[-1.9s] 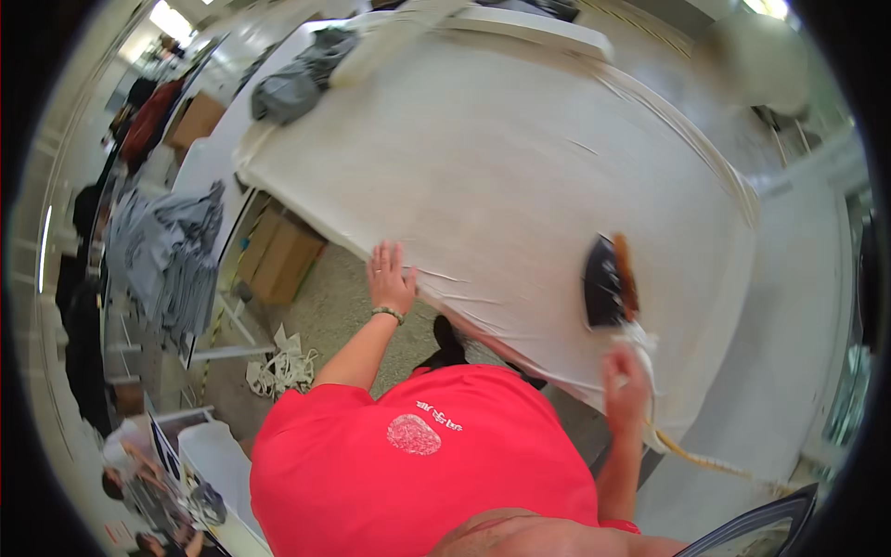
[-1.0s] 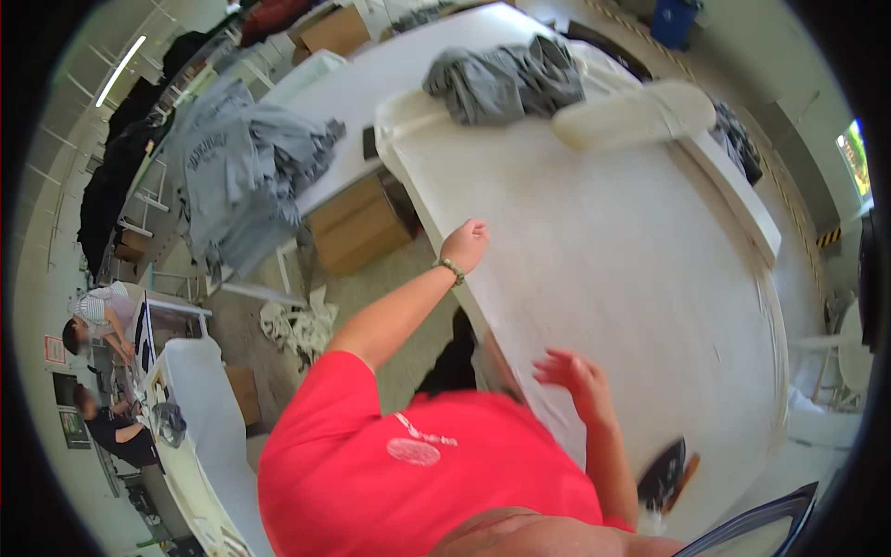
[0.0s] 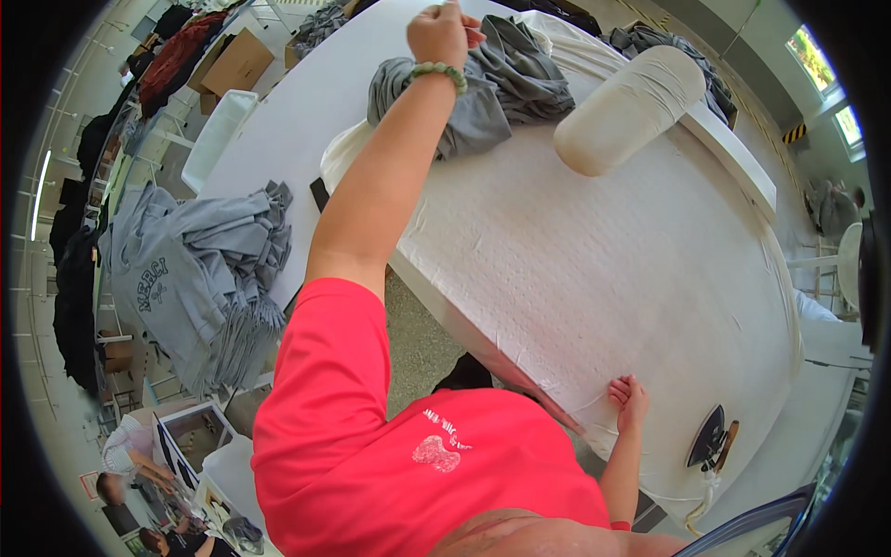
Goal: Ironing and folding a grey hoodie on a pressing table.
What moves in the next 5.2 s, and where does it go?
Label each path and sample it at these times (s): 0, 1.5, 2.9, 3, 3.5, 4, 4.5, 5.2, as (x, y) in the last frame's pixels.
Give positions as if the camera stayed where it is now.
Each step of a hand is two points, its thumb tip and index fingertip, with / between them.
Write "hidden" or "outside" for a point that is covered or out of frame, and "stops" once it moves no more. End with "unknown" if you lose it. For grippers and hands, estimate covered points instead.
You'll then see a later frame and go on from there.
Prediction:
grey hoodie with black lettering: (466, 97) (655, 354) (605, 311) (605, 302) (611, 325) (683, 420) (714, 433) (698, 426)
left hand: (449, 4)/(468, 27) (624, 337)/(619, 305) (608, 348)/(620, 349) (604, 338)/(613, 335) (622, 370)/(621, 368) (671, 401)/(674, 393) (672, 381)/(683, 377) (663, 370)/(677, 365)
right hand: (633, 373)/(622, 376) (684, 420)/(682, 410) (641, 415)/(652, 408) (638, 418)/(652, 411) (709, 413)/(710, 405) (762, 454)/(762, 448) (755, 467)/(760, 465) (758, 446)/(761, 442)

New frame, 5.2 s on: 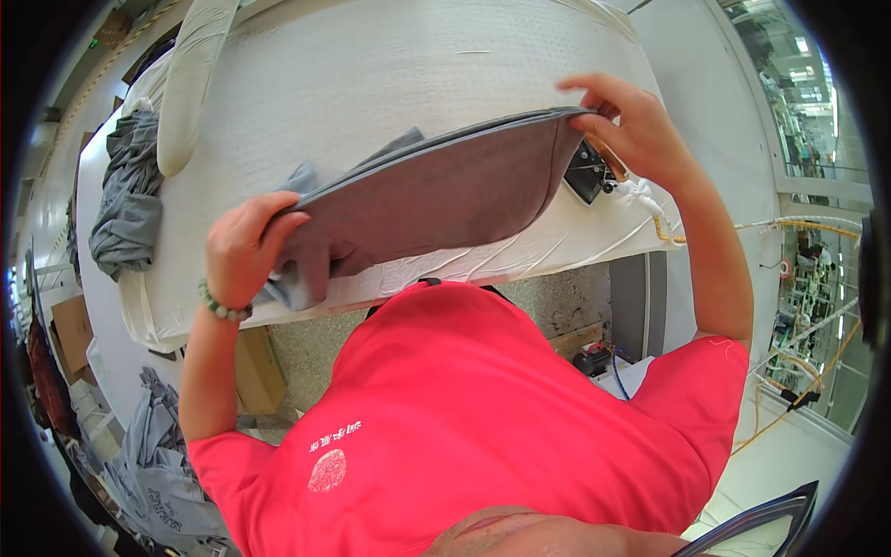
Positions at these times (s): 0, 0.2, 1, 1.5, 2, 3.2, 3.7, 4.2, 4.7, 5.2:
grey hoodie with black lettering: (404, 202) (387, 193) (374, 208) (380, 210) (383, 206) (386, 213) (378, 211) (386, 215) (381, 219) (374, 226)
black steam iron with wooden handle: (590, 170) (590, 170) (590, 170) (590, 170) (590, 170) (590, 170) (590, 170) (590, 170) (576, 164) (532, 181)
left hand: (293, 217)/(289, 200) (310, 219)/(306, 203) (402, 262)/(401, 250) (359, 138)/(358, 119) (337, 157)/(317, 140) (447, 255)/(439, 219) (434, 210)/(433, 205) (478, 213)/(474, 183) (519, 208)/(512, 172) (487, 244)/(480, 209)
right hand: (581, 115)/(579, 107) (559, 93)/(552, 87) (519, 161)/(515, 156) (477, 136)/(487, 134) (480, 143)/(494, 143) (498, 196)/(492, 178) (489, 176)/(483, 169) (490, 211)/(478, 195) (587, 163)/(597, 147) (541, 170)/(546, 156)

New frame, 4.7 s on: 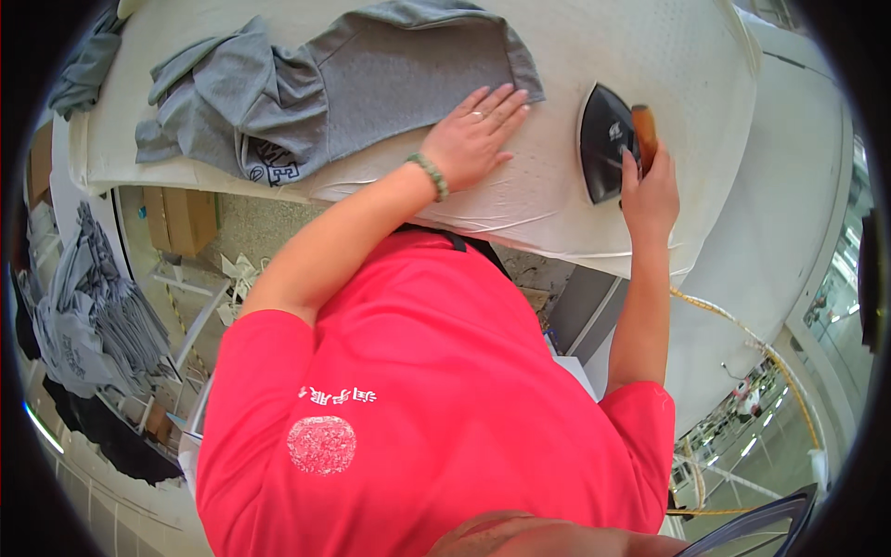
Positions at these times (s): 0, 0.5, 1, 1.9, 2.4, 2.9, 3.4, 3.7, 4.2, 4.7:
grey hoodie with black lettering: (331, 95) (317, 101) (310, 85) (301, 94) (317, 74) (290, 83) (223, 104) (229, 115) (203, 107) hidden
black steam iron with wooden handle: (613, 143) (543, 130) (379, 144) (411, 73) (558, 98) (612, 171) (275, 125) (329, 44) (634, 139) (639, 147)
left hand: (509, 152)/(523, 105) (444, 176)/(454, 131) (246, 117)/(243, 96) (316, 35)/(313, 34) (320, 38)/(310, 10) (490, 72)/(504, 46) (212, 184)/(218, 181) (206, 199)/(211, 191) outside unknown
right hand: (626, 151)/(650, 141) (562, 124)/(580, 111) (381, 166)/(388, 143) (412, 92)/(430, 74) (576, 87)/(594, 98) (626, 171)/(628, 184) (285, 136)/(292, 99) (327, 25)/(356, 20) (648, 137)/(660, 132) (672, 58)/(658, 43)

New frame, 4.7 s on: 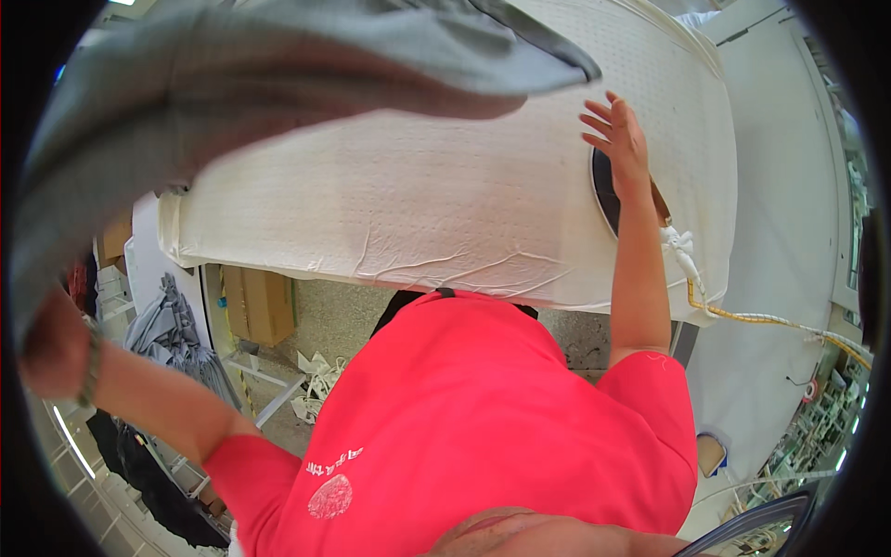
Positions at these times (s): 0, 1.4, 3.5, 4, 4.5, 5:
grey hoodie with black lettering: (278, 77) (245, 167) (348, 111) (347, 117) (351, 122) (350, 113)
right hand: (609, 102)/(605, 95) (354, 109)/(365, 89) unknown

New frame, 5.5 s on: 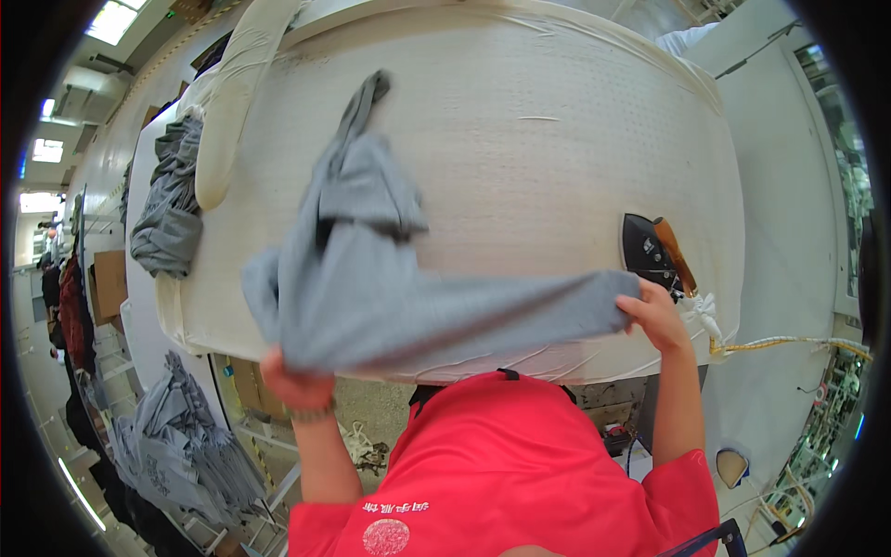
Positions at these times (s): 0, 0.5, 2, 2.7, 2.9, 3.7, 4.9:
grey hoodie with black lettering: (365, 278) (286, 207) (342, 255) (348, 252) (354, 251) (366, 268) (362, 264)
black steam iron with wooden handle: (653, 255) (653, 255) (653, 255) (653, 255) (653, 255) (653, 255) (637, 276)
left hand: (282, 332)/(289, 300) (185, 277)/(188, 259) (506, 310)/(515, 284) (537, 319)/(548, 288) (545, 318)/(555, 290) (454, 310)/(449, 282) (569, 314)/(570, 276)
right hand: (618, 296)/(610, 290) (603, 206)/(589, 194) (561, 313)/(556, 292) (565, 305)/(567, 284) (565, 302)/(568, 283) (569, 302)/(567, 281) (649, 273)/(656, 250)

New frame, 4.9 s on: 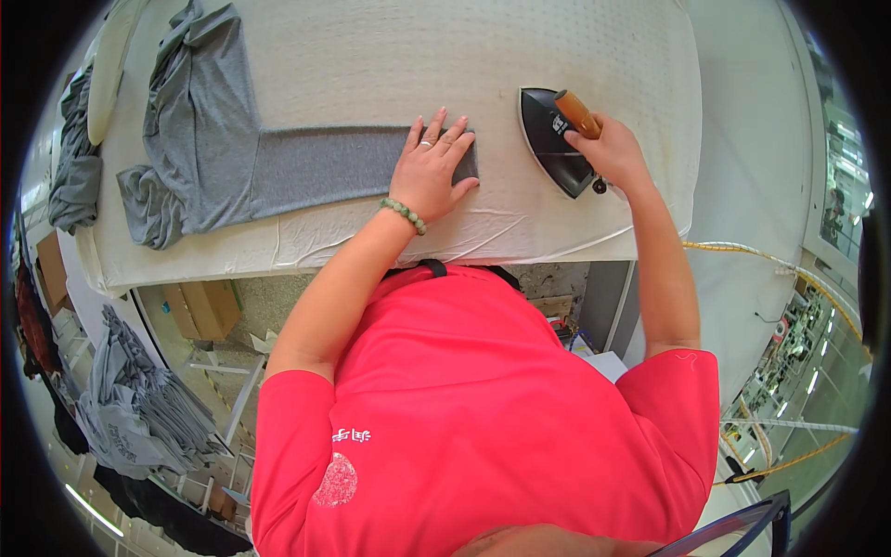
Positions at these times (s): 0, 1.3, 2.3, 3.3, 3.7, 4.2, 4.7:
grey hoodie with black lettering: (223, 146) (218, 156) (230, 152) (256, 150) (370, 232) (281, 215) (116, 242)
black steam iron with wooden handle: (560, 139) (393, 130) (300, 201) (580, 106) stops
left hand: (473, 180)/(471, 135) (314, 174)/(293, 147) (193, 238)/(202, 239) (132, 296)/(146, 235) (228, 287)/(230, 267) (89, 306)/(94, 256) unknown
right hand: (575, 138)/(586, 114) (402, 127)/(409, 109) (300, 215)/(311, 196) (562, 56)/(570, 37) (453, 120)/(467, 103) (524, 167)/(528, 142) (466, 223)/(449, 199)

